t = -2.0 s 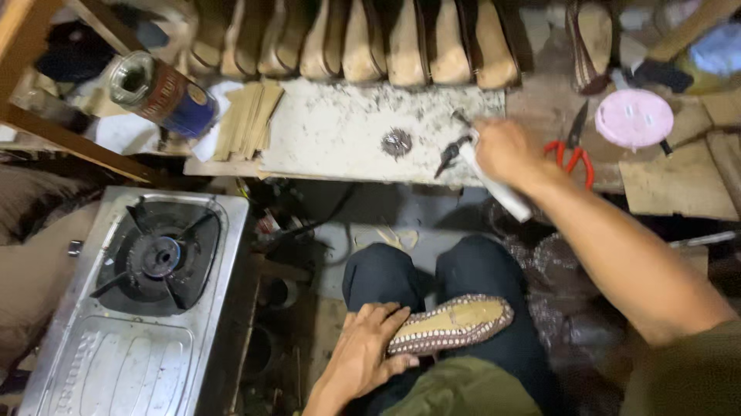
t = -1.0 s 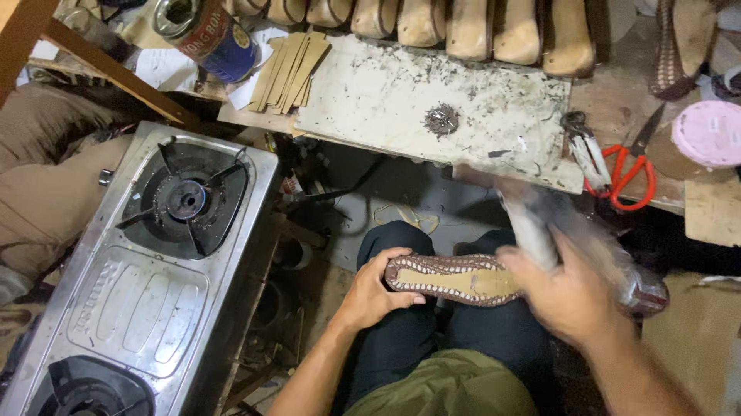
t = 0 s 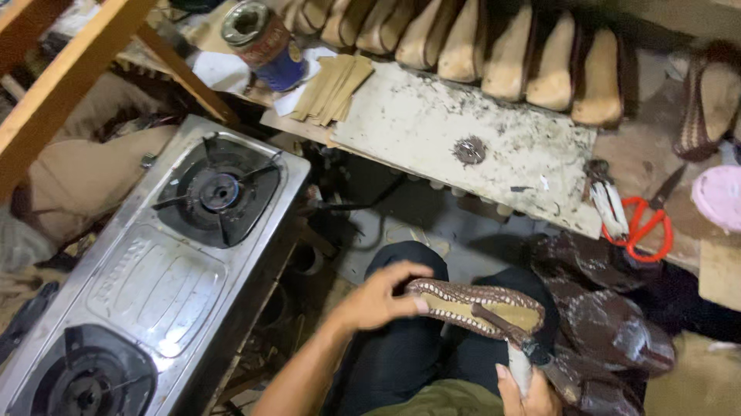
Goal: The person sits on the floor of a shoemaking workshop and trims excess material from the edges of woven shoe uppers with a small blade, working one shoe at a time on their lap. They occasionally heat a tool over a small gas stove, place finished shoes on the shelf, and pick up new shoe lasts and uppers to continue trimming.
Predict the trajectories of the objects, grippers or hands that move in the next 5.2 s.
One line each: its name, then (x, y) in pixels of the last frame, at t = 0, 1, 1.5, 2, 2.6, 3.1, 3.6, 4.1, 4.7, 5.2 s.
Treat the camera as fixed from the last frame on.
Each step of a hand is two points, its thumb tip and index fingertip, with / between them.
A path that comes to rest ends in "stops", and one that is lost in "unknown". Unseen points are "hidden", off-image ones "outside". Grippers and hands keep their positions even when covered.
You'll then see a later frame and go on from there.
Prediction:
hammer with white wrapped handle: (518, 356) (495, 300) (516, 296) (497, 316) (533, 315) (517, 360) (504, 343) (527, 275) (521, 267) (509, 311)
brown woven shoe on last: (475, 309) (445, 258) (445, 258) (445, 258) (475, 300) (491, 282) (492, 271) (494, 283) (492, 269) (500, 269)
tan cardboard strip: hidden (337, 74) (275, 140) (323, 240) (459, 336) (459, 336) (459, 336) (478, 288) (478, 281) (480, 279)
left hand: (427, 306)/(427, 271) (308, 52)/(314, 62) (256, 153)/(246, 147) (278, 253)/(279, 249) (415, 305)/(419, 298) (430, 290)/(433, 269) (430, 262)/(433, 250) (438, 269)/(446, 258) (449, 269)/(446, 249) (452, 265)/(448, 247)
right hand: (495, 363)/(515, 336) (468, 270)/(498, 240) (490, 287)/(513, 262) (470, 321)/(484, 314) (507, 326)/(519, 315) (514, 365)/(524, 342) (513, 353)/(516, 330) (514, 292)/(523, 280) (507, 280)/(513, 267) (515, 334)/(523, 316)

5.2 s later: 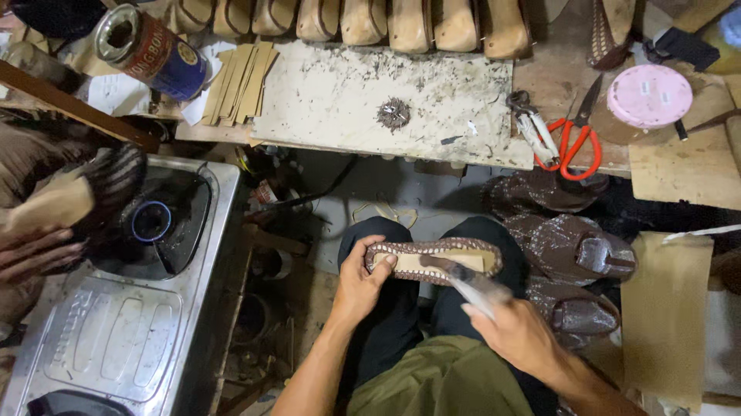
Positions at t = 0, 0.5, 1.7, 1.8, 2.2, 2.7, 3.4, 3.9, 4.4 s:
hammer with white wrapped handle: (472, 292) (582, 328) (485, 313) (522, 268) (506, 173) (482, 146) stops
brown woven shoe on last: (432, 261) (447, 273) (438, 323) (467, 353) (486, 371) (510, 218) outside outside outside
tan cardboard strip: (431, 265) (451, 273) hidden hidden hidden hidden hidden hidden hidden
left hand: (395, 256)/(388, 236) (409, 263)/(401, 243) (400, 308)/(411, 298) (428, 363)/(422, 341) (474, 400)/(479, 372) (500, 317)/(511, 257) (447, 159)/(452, 149) (448, 142)/(454, 136) (449, 131)/(451, 134)
right hand: (485, 318)/(489, 294) (551, 331)/(553, 320) (484, 337)/(488, 295) (510, 287)/(535, 240) (521, 196)/(509, 161) (516, 293)/(571, 229) outside outside outside

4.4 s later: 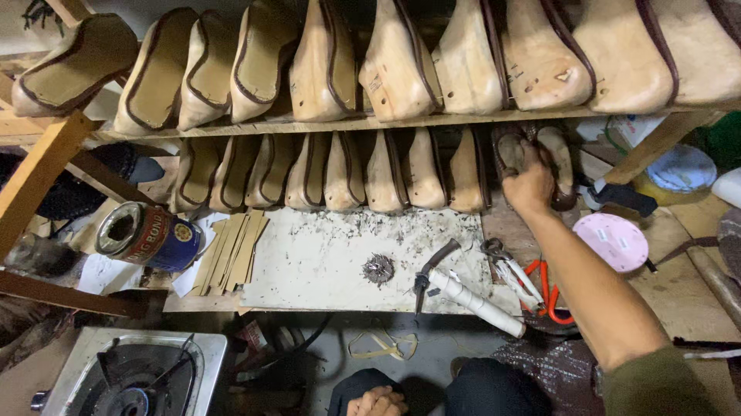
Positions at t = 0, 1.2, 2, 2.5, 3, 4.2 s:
brown woven shoe on last: (511, 156) (563, 279) stops
wooden shoe last with insole: (465, 173) outside outside outside stops
left hand: (416, 387)/(421, 386) outside outside outside outside outside
right hand: (504, 150)/(519, 110) outside outside outside outside outside

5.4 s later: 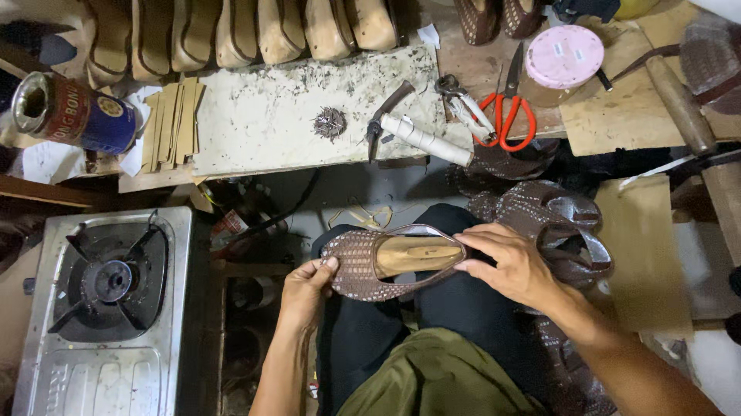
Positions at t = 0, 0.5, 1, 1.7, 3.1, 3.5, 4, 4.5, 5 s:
wooden shoe last with insole: (405, 257) (397, 246) (396, 272) (408, 311) (360, 323) (362, 331) (414, 306) (446, 278) (452, 270)
brown woven shoe upper: (384, 265) (377, 251) (374, 271) (400, 293) (346, 307) (367, 313) (399, 296) (417, 284) (423, 297)
left hand: (339, 250)/(341, 260) (326, 240)/(327, 245) (311, 272)/(314, 277) (329, 305)/(331, 306) (288, 302)/(294, 299) (325, 278)/(331, 275) (326, 307)/(328, 306) (358, 286)/(359, 290) (382, 318)/(380, 326)
right hand: (461, 266)/(458, 235) (445, 249)/(443, 224) (450, 277)/(444, 247) (482, 313)/(475, 290) (425, 336)/(416, 302) (435, 356)/(437, 306) (497, 276)/(476, 256) (503, 254)/(499, 238) (414, 327)/(412, 309)

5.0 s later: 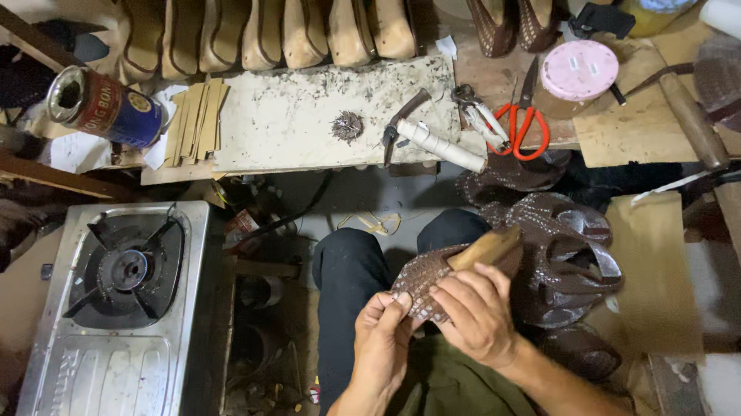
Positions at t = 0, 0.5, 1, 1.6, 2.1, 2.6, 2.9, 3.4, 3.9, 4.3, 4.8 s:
wooden shoe last with insole: (472, 257) (421, 312) (388, 304) (373, 303) (375, 312) (373, 313) (386, 322) (401, 329) (408, 325) (382, 317) (391, 266)
brown woven shoe upper: (446, 277) (424, 309) (391, 300) (377, 297) (378, 307) (381, 310) (393, 319) (403, 325) (411, 322) (382, 314) (379, 285)
pincers with white wrapped handles: (479, 114) (479, 114) (479, 114) (445, 101) (407, 290) (406, 282) (419, 295) (436, 312) (505, 371) (454, 371) (442, 382)
left hand: (403, 298)/(401, 305) (416, 280)/(420, 251) (376, 272)/(387, 256) (363, 267)/(371, 252) (375, 283)/(384, 259) (377, 287)/(380, 253) (391, 298)/(398, 265) (399, 282)/(404, 272) (398, 310)/(407, 267) (369, 288)/(369, 256) (311, 275)/(311, 239)
right hand: (436, 306)/(436, 286) (424, 294)/(422, 272) (385, 289)/(386, 268) (443, 92)/(454, 79) (422, 305)/(407, 299) (410, 297)/(424, 309) (429, 315)/(437, 317) (445, 323)/(452, 342) (511, 379)/(489, 365) (463, 379)/(471, 371) (439, 308)/(426, 284)

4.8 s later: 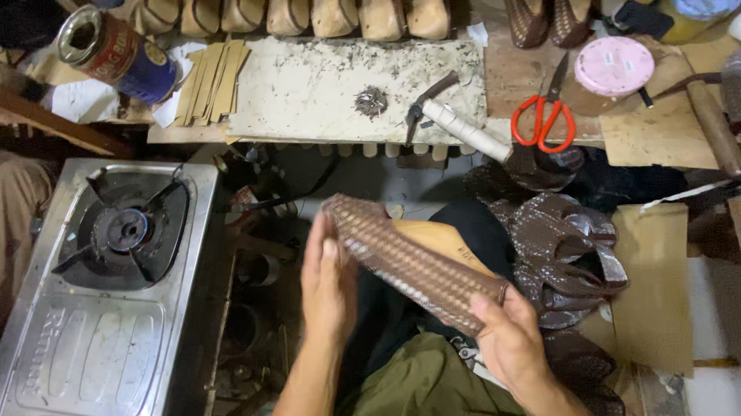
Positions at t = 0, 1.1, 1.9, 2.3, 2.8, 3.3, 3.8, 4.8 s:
wooden shoe last with insole: (426, 246) (432, 298) (445, 362) (440, 373) (445, 379) (440, 250) (413, 270) (409, 270)
brown woven shoe upper: (411, 266) (425, 311) (445, 329) (438, 334) (442, 343) (438, 250) (413, 269) (409, 267)
pincers with white wrapped handles: (477, 362) (477, 362) (477, 362) (477, 362) (477, 362) (478, 367) (479, 291) (465, 268)
left hand: (341, 247)/(340, 210) (398, 277)/(425, 272) (405, 337)/(417, 313) (398, 327)/(400, 328) (397, 329)/(468, 332) (446, 290)/(422, 249) (447, 289)/(440, 259) (442, 284)/(438, 261)
right hand: (475, 295)/(458, 270) (452, 378)/(443, 382) (492, 342)/(491, 336) (490, 340)/(490, 338) (489, 331)/(478, 334) (479, 389)/(483, 357) (481, 302)/(472, 290) (474, 279)/(480, 274)

